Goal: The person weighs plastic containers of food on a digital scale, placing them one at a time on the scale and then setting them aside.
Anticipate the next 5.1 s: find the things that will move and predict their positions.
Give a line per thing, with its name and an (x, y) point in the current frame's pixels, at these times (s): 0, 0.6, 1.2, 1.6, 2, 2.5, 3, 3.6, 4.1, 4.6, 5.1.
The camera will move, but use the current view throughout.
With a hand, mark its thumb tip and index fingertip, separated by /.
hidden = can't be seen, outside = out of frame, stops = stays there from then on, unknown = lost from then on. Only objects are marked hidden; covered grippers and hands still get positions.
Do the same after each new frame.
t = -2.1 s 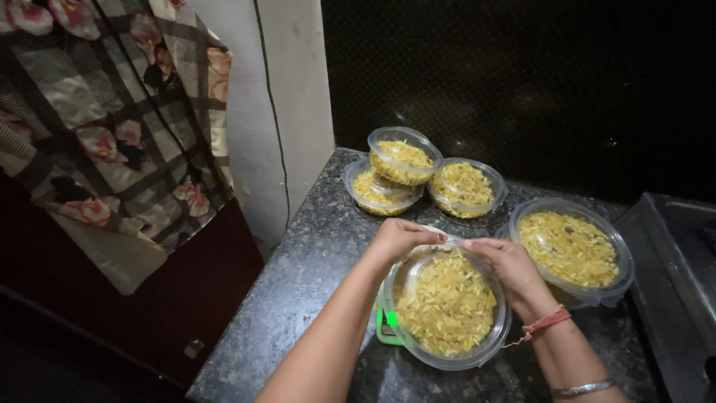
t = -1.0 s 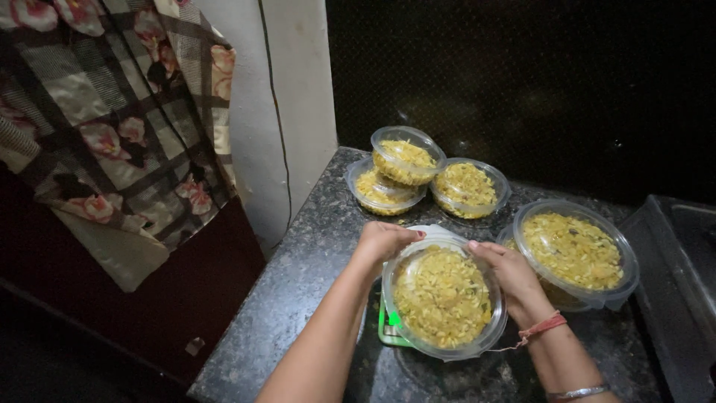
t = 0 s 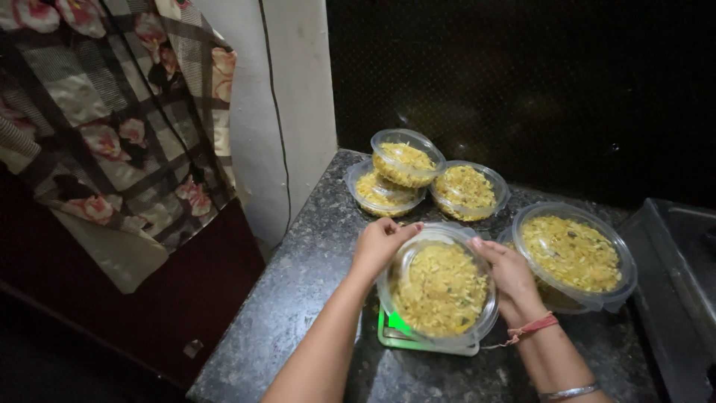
clear lidded container of yellow snack mix: (439, 287) (443, 301) (441, 303) (443, 304) (444, 306) (445, 306) (440, 286) (436, 270) (434, 260) (433, 254) (429, 250)
left hand: (418, 229)/(399, 243) (425, 234)/(406, 250) (425, 236)/(407, 252) (426, 240)/(406, 254) (430, 242)/(406, 255) (430, 241)/(417, 254) (408, 229)/(392, 250) (393, 223)/(383, 248) (386, 219)/(380, 246) (381, 218)/(378, 246) (378, 218)/(378, 243)
right hand: (475, 241)/(465, 248) (467, 240)/(463, 252) (462, 242)/(458, 253) (462, 244)/(461, 253) (455, 244)/(455, 252) (456, 244)/(455, 251) (469, 239)/(461, 244) (475, 235)/(469, 236) stops

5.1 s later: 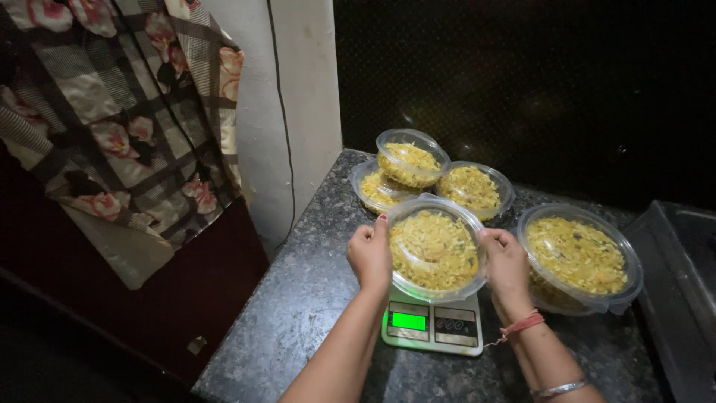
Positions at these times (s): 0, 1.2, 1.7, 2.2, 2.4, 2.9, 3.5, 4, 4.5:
clear lidded container of yellow snack mix: (433, 251) (425, 244) (421, 242) (416, 238) (413, 236) (414, 233) (424, 239) (430, 245) (434, 254)
left hand: (382, 218)/(382, 243) (370, 217)/(371, 243) (368, 216)/(369, 242) (362, 217)/(365, 244) (359, 216)/(363, 243) (361, 218)/(365, 242) (370, 215)/(370, 241) (381, 214)/(378, 240) (389, 218)/(382, 241)
right hand: (483, 234)/(479, 236) (478, 236)/(470, 239) (473, 238)/(468, 248) (455, 251)/(451, 261) (449, 257)/(446, 262) (438, 265)/(438, 263) (472, 245)/(471, 252) (480, 238)/(477, 243) (480, 239)/(476, 247)

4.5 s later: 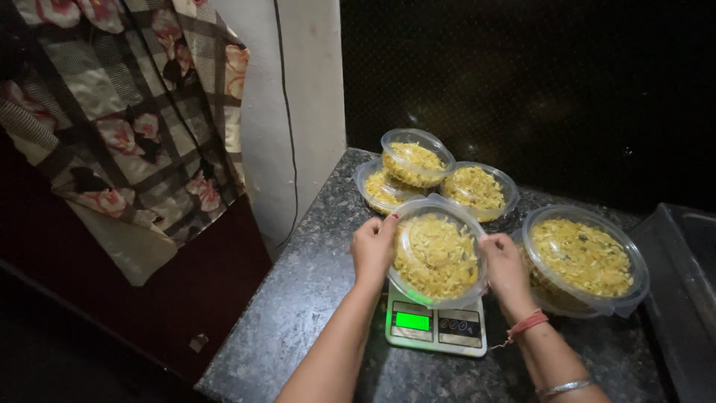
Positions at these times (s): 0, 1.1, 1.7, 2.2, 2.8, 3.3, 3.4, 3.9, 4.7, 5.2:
clear lidded container of yellow snack mix: (437, 253) (439, 260) (442, 266) (445, 269) (451, 272) (450, 277) (451, 278) (450, 285) (451, 286) (449, 266)
left hand: (392, 217)/(386, 240) (411, 209)/(410, 213) (414, 215)/(416, 217) (419, 215)/(419, 223) (426, 216)/(428, 219) (426, 222)/(427, 224) (425, 223)/(427, 224) (429, 226)/(431, 228) (427, 227)/(428, 226) (411, 216)/(396, 235)
right hand: (483, 239)/(479, 247) (490, 241)/(481, 248) (483, 229)/(479, 240) (480, 226)/(475, 233) (480, 224)/(471, 228) (474, 222)/(474, 235) (474, 223)/(466, 227) (469, 224)/(462, 231) (475, 225)/(466, 234) (487, 224)/(477, 230)

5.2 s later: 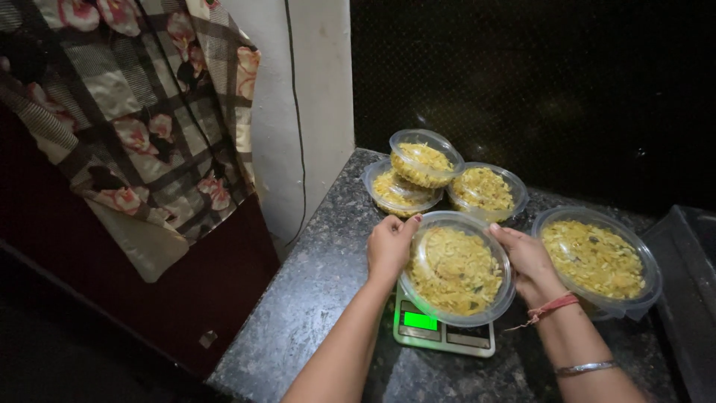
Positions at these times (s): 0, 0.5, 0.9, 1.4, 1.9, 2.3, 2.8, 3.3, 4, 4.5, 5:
clear lidded container of yellow snack mix: (455, 270) (445, 253) (455, 240) (515, 209) (574, 181) (621, 181) (593, 189) (581, 192) (584, 213) (587, 219) (588, 221)
left hand: (418, 219)/(402, 238) (395, 213)/(390, 234) (403, 201)/(396, 219) (457, 189)/(452, 185) (515, 189)/(504, 157) (581, 187)/(565, 161) (571, 180)/(524, 168) (565, 185)/(545, 194) (569, 212)/(560, 212) (579, 220)/(559, 220) (582, 229)/(561, 233)
right hand: (493, 227)/(483, 233) (493, 232)/(483, 231) (510, 218)/(498, 218) (581, 195)/(565, 194) (640, 173)/(623, 165) (685, 179)/(671, 173) (651, 183)/(640, 184) (632, 186)/(620, 190) (634, 228)/(627, 215) (631, 230)/(623, 218) (634, 236)/(628, 219)

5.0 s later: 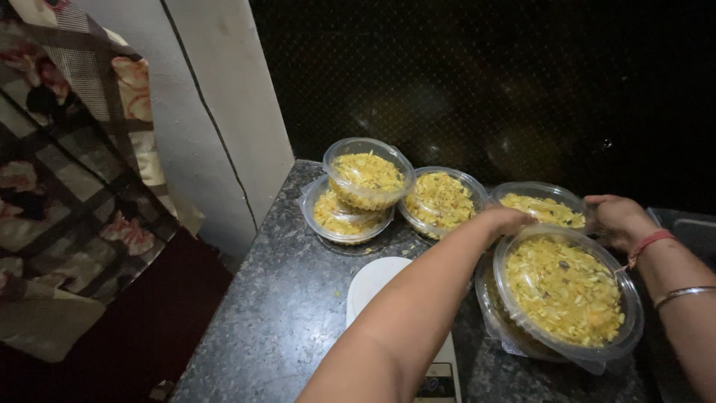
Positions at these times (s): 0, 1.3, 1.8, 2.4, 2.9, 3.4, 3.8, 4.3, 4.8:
clear lidded container of yellow snack mix: (540, 213) (521, 215) (537, 212) (526, 212) stops
clear lidded container of yellow snack mix: (443, 203) (436, 203) (439, 203) (430, 216) (423, 215) (429, 222) (435, 221) (417, 239) (404, 262)
left hand: (536, 221)/(516, 225) (472, 213)/(442, 215) (429, 205)/(416, 203) (416, 211)/(406, 200) (405, 207)/(390, 195) (399, 212)/(383, 200) (389, 208)/(378, 199) (366, 203)/(362, 215) (354, 221)/(348, 225)
right hand: (590, 219)/(582, 200) (521, 232)/(510, 209) (515, 219)/(514, 203) (485, 184)/(487, 170) (453, 180)/(456, 165) (462, 181)/(462, 178) (477, 178)/(472, 186) (458, 198)/(455, 202) (448, 213)/(452, 231)

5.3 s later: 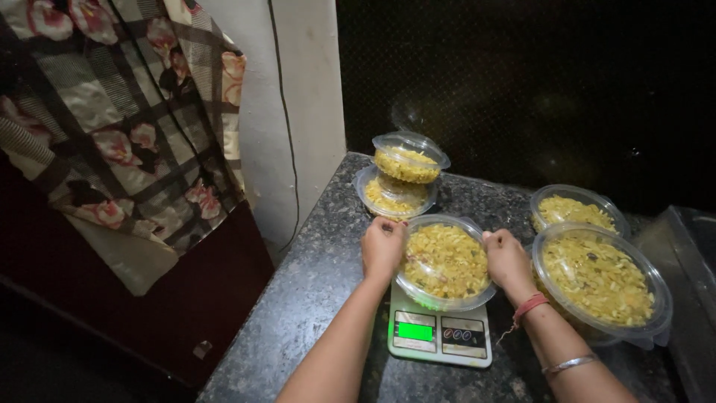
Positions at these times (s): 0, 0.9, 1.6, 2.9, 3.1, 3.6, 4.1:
left hand: (403, 223)/(394, 229) (384, 241)/(387, 266) (373, 256)/(381, 276) (387, 260)/(389, 281) (388, 260)/(392, 279) (390, 262)/(395, 282) (425, 292)/(423, 306)
right hand: (486, 232)/(491, 245) (502, 256)/(483, 261) (505, 284)/(498, 269) (510, 284)/(491, 276) (510, 285)/(493, 281) (509, 286)/(492, 280) (500, 297)/(483, 288)

